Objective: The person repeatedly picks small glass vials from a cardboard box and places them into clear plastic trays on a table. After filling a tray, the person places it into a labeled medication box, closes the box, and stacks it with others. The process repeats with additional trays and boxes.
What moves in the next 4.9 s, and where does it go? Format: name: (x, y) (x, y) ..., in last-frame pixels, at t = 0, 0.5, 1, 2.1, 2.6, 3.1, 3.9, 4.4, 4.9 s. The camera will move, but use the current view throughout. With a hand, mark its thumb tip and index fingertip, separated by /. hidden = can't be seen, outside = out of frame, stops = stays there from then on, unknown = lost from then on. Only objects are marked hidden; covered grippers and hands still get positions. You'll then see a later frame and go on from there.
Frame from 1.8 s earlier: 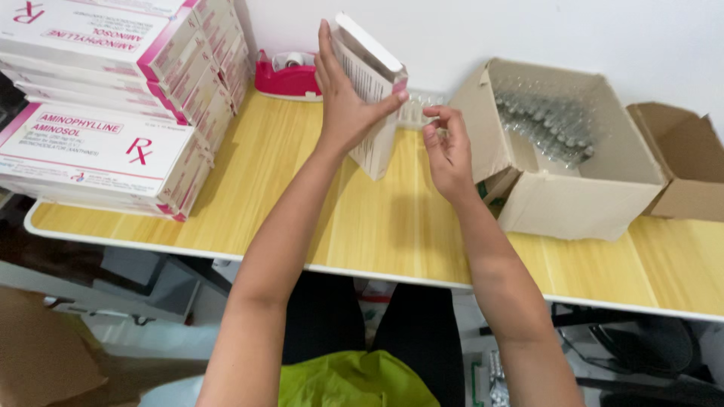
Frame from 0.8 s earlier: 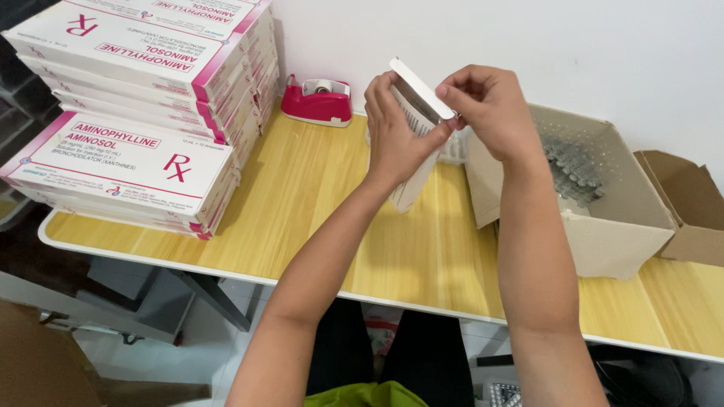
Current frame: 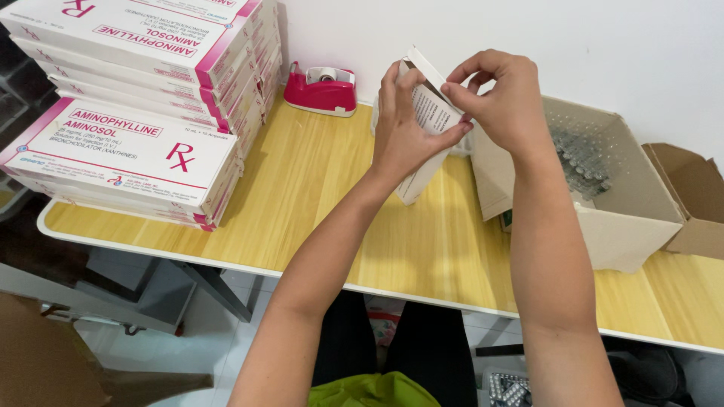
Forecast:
white and pink Aminophylline box: (430, 124) (427, 127) (426, 128) (168, 177) (130, 149) (130, 141) (152, 148) stops
left hand: (469, 127)/(420, 71) (468, 128)/(419, 73) (464, 129)/(415, 72) (204, 221)/(205, 227) (168, 210)/(144, 178) outside outside outside outside
right hand: (448, 88)/(454, 84) (444, 91)/(443, 86) (445, 122)/(430, 102) (442, 153)/(445, 138) (399, 176)/(397, 156) (243, 166)/(257, 137) outside outside outside

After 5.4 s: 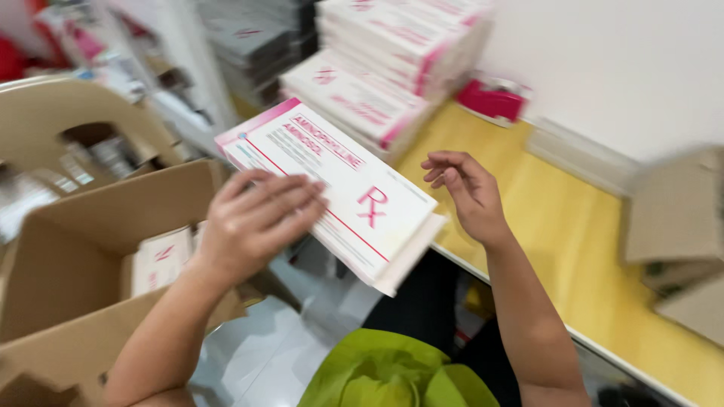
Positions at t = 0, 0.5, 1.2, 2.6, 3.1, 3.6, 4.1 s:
white and pink Aminophylline box: (330, 192) (511, 215) (510, 190) (510, 190) (510, 190) (510, 156) (493, 147)
clear plastic vial tray: (583, 156) (583, 156) (583, 156) (591, 150) (659, 103) (609, 131) (520, 221)
left hand: (302, 212)/(317, 201) (521, 241)/(540, 231) outside/(723, 179) (634, 171)/(626, 170) (685, 66)/(679, 70) (626, 113)/(619, 115) (563, 259)/(559, 248)
right hand: (449, 173)/(435, 160) (673, 203)/(660, 198) outside (613, 213)/(630, 187) (625, 208)/(638, 177) (527, 185)/(527, 168) (644, 160)/(637, 149)

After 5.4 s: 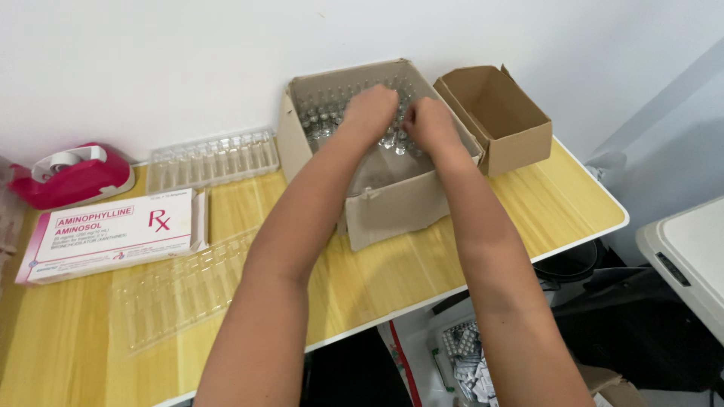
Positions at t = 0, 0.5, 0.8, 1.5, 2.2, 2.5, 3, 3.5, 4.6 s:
small glass vial: hidden (357, 115) (152, 257) (139, 321) stops
small glass vial: hidden (181, 194) (80, 242) (53, 253) (128, 275) (127, 294) (156, 318) stops
left hand: (388, 109)/(389, 110) (126, 173)/(134, 175) outside/(25, 227) outside (73, 248)/(83, 249) (44, 236)/(78, 235) (43, 235)/(84, 236) (79, 225)/(99, 223) (380, 104)/(383, 104)
right hand: (405, 125)/(408, 122) (363, 85)/(364, 88) (123, 227)/(122, 225) (91, 317)/(97, 303) (81, 282)/(86, 260) (93, 306)/(87, 282) (130, 323)/(113, 299) (148, 248)/(139, 223) (385, 109)/(388, 106)

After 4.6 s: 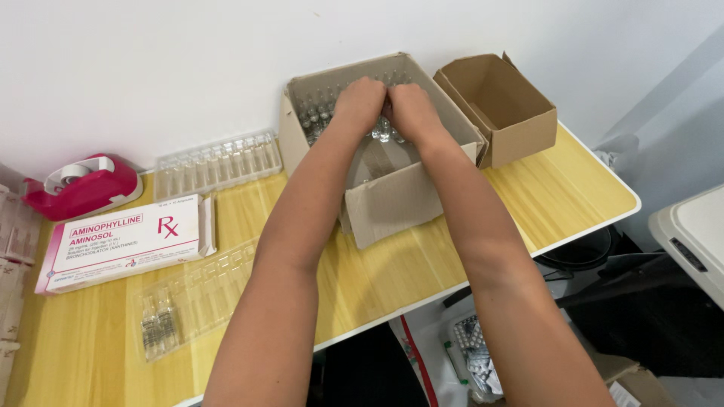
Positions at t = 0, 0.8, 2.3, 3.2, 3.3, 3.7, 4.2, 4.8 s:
small glass vial: hidden (223, 213) (185, 315) stops
small glass vial: hidden (138, 182) (169, 244) (203, 305) (199, 309) stops
left hand: (377, 102)/(381, 102) (51, 172)/(70, 170) (114, 231)/(123, 228) (145, 261)/(147, 266) (143, 254)/(148, 256) (233, 189)/(228, 186) (395, 96)/(400, 98) (389, 99)/(395, 99)
right hand: (383, 107)/(386, 103) (226, 181)/(223, 180) (139, 269)/(141, 249) (169, 331)/(148, 289) (163, 330)/(137, 289) (329, 137)/(326, 118) (433, 108)/(427, 107) (418, 131)/(423, 124)

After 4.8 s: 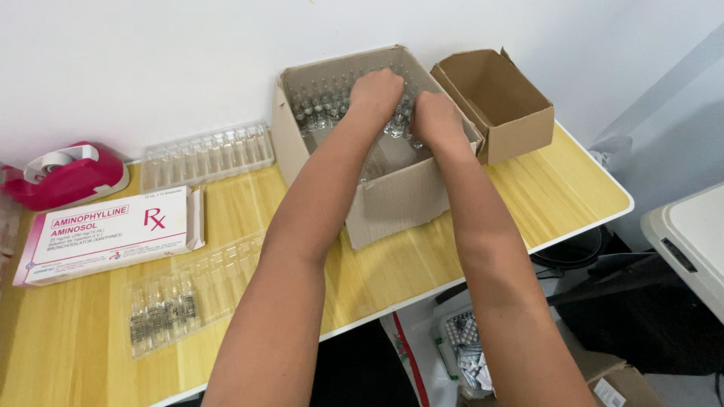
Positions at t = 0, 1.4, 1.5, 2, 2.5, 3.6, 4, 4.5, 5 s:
small glass vial: hidden (335, 207) (318, 230) (205, 304) stops
small glass vial: hidden (297, 142) (285, 177) (138, 257) (351, 210) (218, 299) stops
left hand: (386, 91)/(391, 91) (277, 84)/(282, 87) (254, 136)/(258, 138) (102, 219)/(107, 221) (348, 161)/(342, 166) (256, 151)/(250, 152) (368, 94)/(371, 93) (377, 94)/(380, 93) (189, 96)/(200, 96)
right hand: (414, 125)/(419, 119) (321, 187)/(316, 176) (299, 214)/(295, 201) (169, 260)/(173, 254) (344, 209)/(336, 187) (357, 105)/(355, 92) (398, 105)/(399, 96) (398, 111)/(401, 106) (362, 69)/(365, 66)

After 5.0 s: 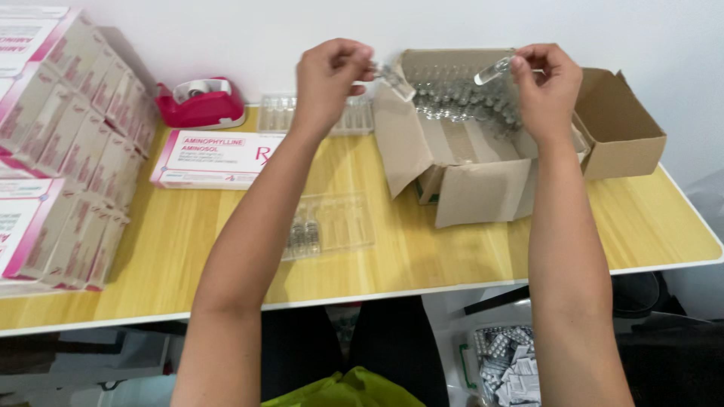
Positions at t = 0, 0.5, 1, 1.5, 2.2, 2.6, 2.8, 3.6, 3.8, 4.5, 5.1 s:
clear plastic vial tray: (313, 227) (313, 227) (313, 227) (313, 227) (313, 227) (313, 227) (313, 227) (299, 232) (306, 234) (312, 229) (312, 229)
small glass vial: (494, 71) (324, 203) (328, 221) (330, 232) (332, 236) (332, 236) (332, 236) (332, 236) (332, 236) hidden hidden
small glass vial: (393, 80) (291, 159) (302, 171) (301, 174) (311, 187) (335, 212) (334, 222) (337, 230) (346, 230) hidden hidden
left hand: (366, 49)/(370, 52) (264, 132)/(276, 136) (280, 146)/(290, 151) (281, 148)/(290, 151) (302, 155)/(307, 155) (321, 211)/(317, 198) (312, 230)/(313, 209) (308, 228)/(307, 204) (314, 226)/(313, 202) (481, 102)/(481, 96) (490, 76)/(489, 78)
right hand: (510, 57)/(513, 55) (322, 177)/(316, 171) (320, 199)/(314, 192) (324, 211)/(318, 202) (319, 184)/(320, 174) (326, 203)/(329, 185) (330, 213)/(330, 193) (330, 215)/(334, 200) (325, 213)/(332, 193) (529, 101)/(534, 94) (517, 114)/(521, 108)

